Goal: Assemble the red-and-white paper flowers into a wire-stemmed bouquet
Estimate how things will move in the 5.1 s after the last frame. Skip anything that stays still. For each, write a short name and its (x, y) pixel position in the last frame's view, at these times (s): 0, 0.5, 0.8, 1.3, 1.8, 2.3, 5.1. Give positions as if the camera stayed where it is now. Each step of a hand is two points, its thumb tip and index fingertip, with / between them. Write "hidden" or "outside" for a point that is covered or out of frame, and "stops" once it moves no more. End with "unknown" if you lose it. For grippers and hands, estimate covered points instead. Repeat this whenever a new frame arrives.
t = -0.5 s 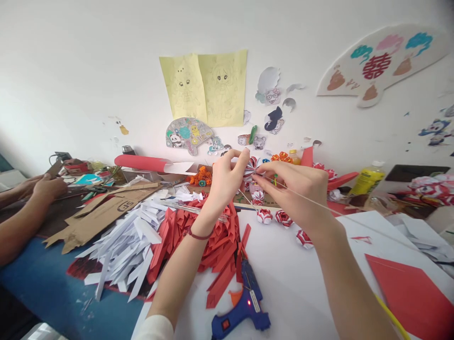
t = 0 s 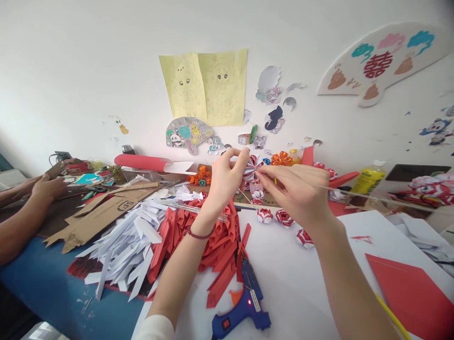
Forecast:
red-and-white paper flower: (251, 168) (253, 171) (257, 173) (259, 174) (251, 170) (251, 169) (262, 163)
thin wire stem: (340, 192) (338, 191) (337, 210) (343, 210) (329, 174) (327, 175) hidden
left hand: (250, 148)/(247, 166) (251, 149)/(249, 166) (256, 153)/(253, 168) (256, 152)/(255, 167) (246, 147)/(248, 163) (245, 147)/(248, 164) (263, 169)/(261, 142)
right hand: (262, 174)/(263, 176) (264, 172)/(263, 172) (270, 167)/(271, 167) (281, 161)/(273, 162) (270, 186)/(268, 189) (268, 187)/(267, 190) unknown

